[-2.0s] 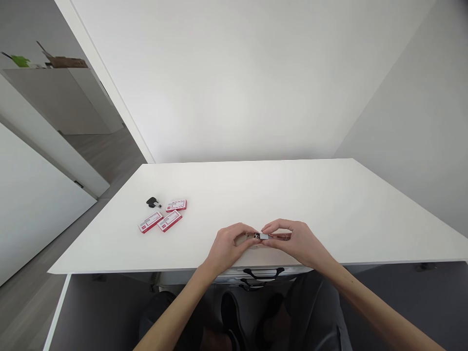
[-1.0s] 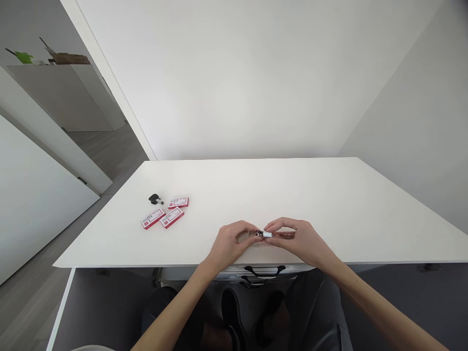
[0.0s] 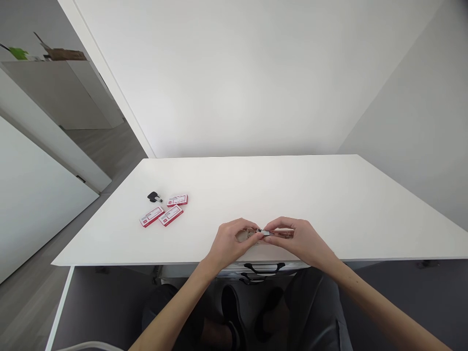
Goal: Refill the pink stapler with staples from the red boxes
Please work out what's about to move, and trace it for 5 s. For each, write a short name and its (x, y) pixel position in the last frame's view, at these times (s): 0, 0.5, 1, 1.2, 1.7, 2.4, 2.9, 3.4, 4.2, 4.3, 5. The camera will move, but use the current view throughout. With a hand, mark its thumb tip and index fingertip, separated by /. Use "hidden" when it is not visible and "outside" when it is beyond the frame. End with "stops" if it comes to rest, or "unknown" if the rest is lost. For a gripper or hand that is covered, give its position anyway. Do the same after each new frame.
pink stapler: (270, 236) (268, 236) (270, 236) (271, 236) (271, 236) (266, 235) (274, 234) (276, 234) (257, 237) (255, 238) (232, 245)
silver strip of staples: (265, 232) (263, 232) (265, 233) (265, 232) (267, 232) (263, 230) (266, 233) (267, 232) (253, 233) (250, 233) hidden
left hand: (262, 234)/(262, 232) (261, 234)/(261, 231) (262, 234)/(262, 232) (262, 234)/(262, 232) (261, 234)/(262, 231) (259, 233)/(262, 230) (258, 233)/(261, 230) (259, 234)/(262, 231) (249, 235)/(254, 230) (247, 236)/(250, 230) (230, 259)/(228, 243)
right hand: (265, 238)/(266, 235) (270, 233)/(265, 236) (272, 234)/(269, 236) (270, 236)/(268, 237) (273, 235)/(269, 235) (270, 234)/(265, 234) (285, 235)/(282, 220) (289, 236)/(284, 227) (271, 228)/(270, 236) (264, 231)/(267, 241) (238, 245)/(240, 246)

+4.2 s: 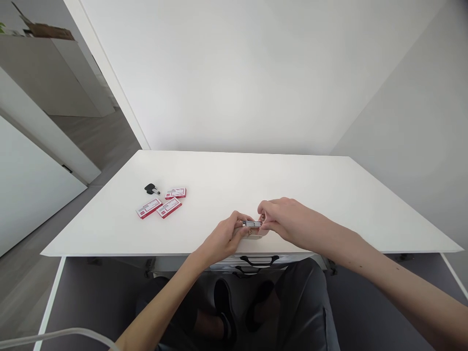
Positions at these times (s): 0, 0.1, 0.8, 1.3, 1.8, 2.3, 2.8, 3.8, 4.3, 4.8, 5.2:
pink stapler: (256, 228) (254, 229) (232, 236) (226, 238) (246, 229) (252, 220) (254, 218) (293, 199) (260, 206) (260, 207) (257, 212)
red and white staple box: (169, 207) (169, 207) (169, 207) (169, 207) (169, 207) (169, 207) (169, 207) (169, 207) (188, 217) (216, 226) (221, 224)
left hand: (248, 226)/(252, 222) (246, 227)/(249, 222) (228, 250)/(226, 235) (227, 254)/(221, 235) (216, 247)/(218, 235) (206, 229)/(207, 225) (202, 224)/(202, 221) (161, 215)/(146, 205) (193, 221)/(183, 216) (212, 241)/(219, 214) (230, 237)/(217, 208)
right hand: (270, 219)/(269, 227) (263, 222)/(266, 231) (237, 236)/(238, 237) (254, 249)/(235, 247) (253, 235)/(252, 229) (259, 226)/(258, 221) (263, 224)/(260, 219) (293, 207)/(299, 210) (260, 221)/(263, 197) (259, 226)/(264, 188) (256, 232)/(254, 194)

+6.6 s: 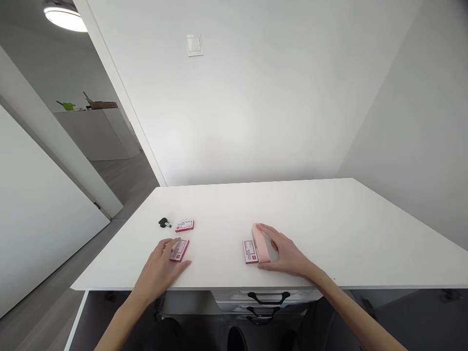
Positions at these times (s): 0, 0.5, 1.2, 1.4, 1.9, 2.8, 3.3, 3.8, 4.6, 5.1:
red and white staple box: (178, 250) (226, 252) (256, 247) (259, 255) stops
red and white staple box: (184, 225) (184, 225) (184, 225) (184, 225) (187, 226) (211, 249) (249, 246) stops
small black staple remover: (165, 223) (165, 223) (165, 223) (165, 223) (165, 223) (165, 223) (165, 223) (165, 223) (214, 222) (249, 227)
left hand: (185, 258)/(180, 240) (231, 266)/(227, 234) (256, 264)/(255, 237) (257, 273)/(253, 231) (184, 231)/(187, 221) (219, 261)/(217, 242) (260, 261)/(250, 238) (217, 220)/(214, 213) (218, 228)/(218, 217) (247, 229)/(250, 220)
right hand: (261, 265)/(258, 225) (261, 265)/(257, 224) (262, 265)/(257, 223) (261, 268)/(257, 224) (273, 231)/(270, 217) (270, 235)/(266, 229) (274, 230)/(267, 228) stops

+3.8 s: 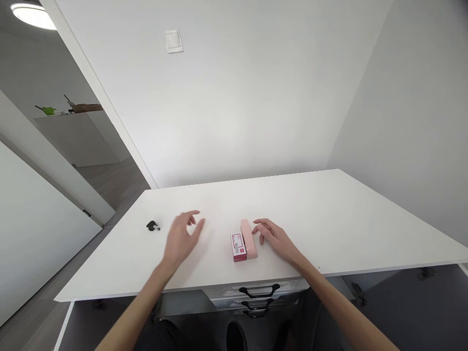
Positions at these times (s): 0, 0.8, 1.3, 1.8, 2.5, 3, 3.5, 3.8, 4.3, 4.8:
pink stapler: (249, 239) (249, 239) (249, 239) (249, 239) (260, 228) (310, 203) (329, 197) (330, 205) stops
red and white staple box: (240, 260) (240, 260) (240, 260) (240, 260) (261, 249) (314, 223) (329, 216) (327, 222) stops
red and white staple box: (240, 257) (240, 257) (240, 257) (240, 257) (261, 246) (315, 220) (329, 213) (327, 220) stops
red and white staple box: (238, 245) (238, 245) (238, 245) (238, 245) (257, 236) (310, 212) (326, 205) (326, 211) stops
small black staple remover: (153, 226) (201, 223) (236, 225) (236, 226) (250, 221) (286, 206) (315, 193) (312, 201) stops
left hand: (202, 221)/(199, 214) (205, 229)/(206, 218) (234, 228)/(237, 218) (226, 221)/(230, 216) (245, 219)/(248, 213) (300, 194)/(298, 191) unknown
right hand: (260, 226)/(254, 225) (258, 228)/(253, 227) (258, 228)/(253, 226) (257, 226)/(254, 224) (266, 225)/(262, 217) (322, 198)/(311, 195) (346, 194)/(337, 190) (351, 208)/(353, 201) (271, 235)/(266, 235) (273, 235)/(270, 238)

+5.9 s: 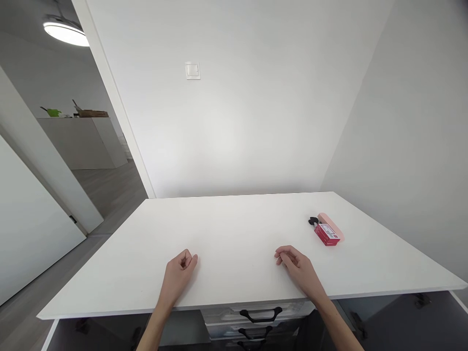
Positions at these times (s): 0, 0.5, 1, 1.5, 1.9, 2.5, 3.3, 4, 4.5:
right hand: (281, 252)/(277, 255) (281, 253)/(277, 255) (281, 253)/(277, 255) (282, 254)/(278, 255) (282, 254)/(278, 255) (282, 253)/(279, 255) (282, 253)/(278, 254) (281, 253)/(278, 255) (322, 220)/(326, 213)

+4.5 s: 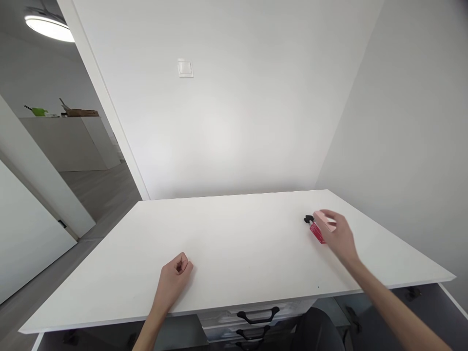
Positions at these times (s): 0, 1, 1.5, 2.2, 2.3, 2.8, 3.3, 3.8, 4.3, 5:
pink stapler: (322, 219) (291, 226) (249, 239) (252, 244) (255, 243) (263, 243) (263, 243) (263, 244) (266, 244) (266, 270)
red and white staple box: (320, 241) (296, 251) (244, 273) (247, 266) stops
red and white staple box: (320, 237) (296, 247) (246, 269) (243, 255) (243, 255) (243, 255) (241, 251) (216, 239) (211, 243) (211, 243)
red and white staple box: (318, 230) (295, 238) (245, 259) (241, 280) (233, 277) (219, 259) (220, 258) (222, 257) (218, 257) (217, 258)
small black staple remover: (309, 219) (279, 226) (238, 238) stops
left hand: (189, 266)/(178, 272) (190, 265)/(178, 271) (188, 266)/(177, 273) (243, 289)/(243, 271) (234, 282)/(233, 268) (219, 264)/(218, 253) (247, 261)/(237, 241) (217, 245)/(209, 236) (220, 255)/(220, 246) (257, 281)/(257, 275)
right hand: (317, 219)/(321, 212) (296, 218)/(288, 218) (254, 238)/(253, 231) (252, 246)/(252, 235) (255, 246)/(254, 236) (267, 246)/(264, 238) (267, 245)/(264, 237) (266, 246)/(263, 238) (269, 244)/(265, 238) (263, 274)/(260, 262)

